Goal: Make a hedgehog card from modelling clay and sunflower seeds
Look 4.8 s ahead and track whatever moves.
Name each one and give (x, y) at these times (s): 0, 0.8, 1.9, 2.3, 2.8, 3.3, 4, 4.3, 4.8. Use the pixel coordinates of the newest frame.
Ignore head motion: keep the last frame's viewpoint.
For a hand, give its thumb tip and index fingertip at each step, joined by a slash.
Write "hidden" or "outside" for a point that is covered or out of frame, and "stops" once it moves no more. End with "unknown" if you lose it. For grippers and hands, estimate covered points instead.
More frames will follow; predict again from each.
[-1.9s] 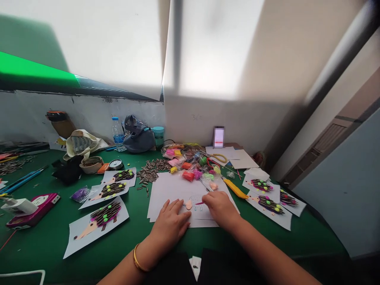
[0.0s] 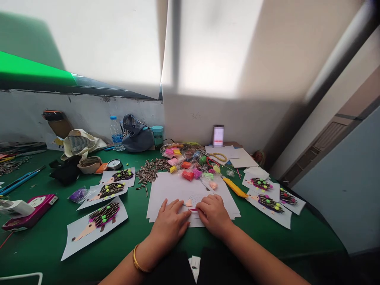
pink clay sculpting tool: (194, 210) (197, 203) stops
left hand: (186, 221)/(191, 215) (188, 212)/(185, 205) (183, 205)/(183, 207) (175, 204)/(180, 203) (177, 203)/(183, 204) (186, 204)/(185, 201) (186, 207)/(193, 204) (187, 207)/(192, 208) (187, 209)/(194, 207)

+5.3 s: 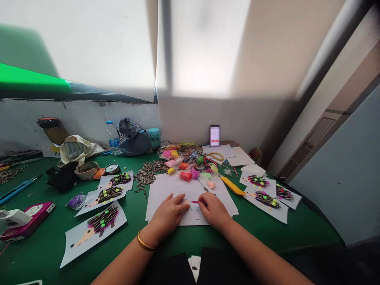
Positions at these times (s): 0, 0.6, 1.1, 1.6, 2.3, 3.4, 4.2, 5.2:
left hand: (182, 210)/(191, 205) (182, 205)/(185, 201) (181, 207)/(185, 206) (181, 208)/(185, 207) (179, 207)/(187, 204) (179, 207)/(184, 206) (176, 207)/(185, 206) (175, 205)/(177, 207)

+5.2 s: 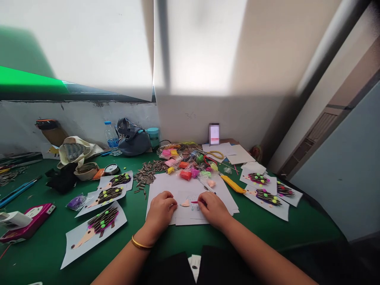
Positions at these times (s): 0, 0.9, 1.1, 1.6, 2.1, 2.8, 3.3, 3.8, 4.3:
white card with hedgehog sketch: (191, 210) (191, 210) (191, 210) (188, 212) (185, 212) (183, 212) (182, 212) (186, 212) (189, 206)
pink clay sculpting tool: (195, 202) (195, 203) (195, 202) (187, 204) (185, 204) (183, 206) (182, 207) (189, 203) (190, 201)
right hand: (201, 202)/(200, 204) (200, 203)/(199, 204) (201, 203)/(200, 205) (194, 204)/(188, 202) (192, 207)/(187, 207) (189, 207)/(187, 209) (192, 209)/(189, 211) (196, 206)/(191, 205) (197, 204)/(192, 204)

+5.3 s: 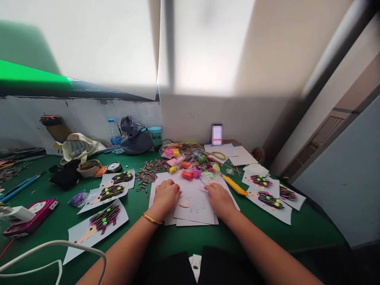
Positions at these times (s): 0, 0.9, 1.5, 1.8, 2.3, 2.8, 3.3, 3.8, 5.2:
white card with hedgehog sketch: (194, 206) (194, 206) (194, 206) (194, 206) (194, 206) (194, 206) (193, 204) (191, 191) (190, 189)
peach clay hedgehog face: (184, 204) (184, 204) (184, 204) (184, 204) (184, 204) (184, 204) (185, 205) (183, 193) (184, 189)
clear bag of peach clay: (211, 181) (212, 183) (206, 183) (199, 186) (195, 189) (205, 181) (207, 178) (207, 178) hidden
left hand: (179, 192)/(180, 190) (178, 185)/(176, 188) (169, 196)/(172, 195) (188, 189)/(188, 189) (197, 193)/(198, 193) (183, 190)/(183, 189) (179, 197)/(180, 195) (176, 182)/(175, 183) (184, 187)/(187, 187)
right hand: (213, 195)/(204, 189) (213, 183)/(212, 178) (207, 185)/(205, 183) (202, 190)/(198, 187) (199, 192)/(195, 192) (205, 181)/(203, 177) (206, 188)/(202, 182) (203, 187)/(200, 188) (203, 191)/(202, 194)

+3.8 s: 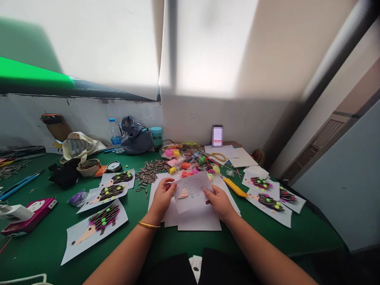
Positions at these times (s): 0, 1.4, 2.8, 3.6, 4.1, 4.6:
left hand: (176, 183)/(175, 183) (184, 188)/(187, 188) (186, 190)/(187, 186) (186, 191)/(187, 187) (185, 190)/(186, 188) (182, 186)/(183, 189)

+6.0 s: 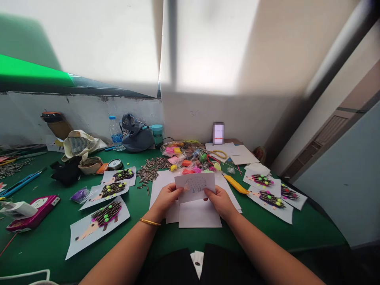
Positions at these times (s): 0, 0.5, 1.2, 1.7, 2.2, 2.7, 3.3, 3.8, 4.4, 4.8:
white card with hedgehog sketch: (195, 186) (195, 186) (195, 186) (193, 189) (190, 197) (190, 191) (192, 198) (190, 197) stops
pink clay sculpting tool: hidden hidden hidden hidden hidden (207, 186) (204, 192) (193, 199) (192, 200) (191, 201)
peach clay hedgehog face: (186, 187) (186, 186) (185, 187) (184, 189) (183, 200) (189, 195) (190, 203) stops
left hand: (187, 188)/(187, 187) (185, 185)/(185, 189) (189, 192)/(184, 178) (188, 190)/(183, 181) (181, 189)/(179, 184) (177, 197)/(181, 191) (185, 212)/(190, 204) stops
right hand: (205, 189)/(202, 189) (204, 189)/(201, 189) (204, 189)/(202, 190) (202, 191)/(199, 191) (201, 193)/(198, 190) (213, 188)/(212, 190) (212, 194)/(209, 195) (202, 204)/(193, 198) (202, 206)/(192, 200) (200, 208)/(191, 201)

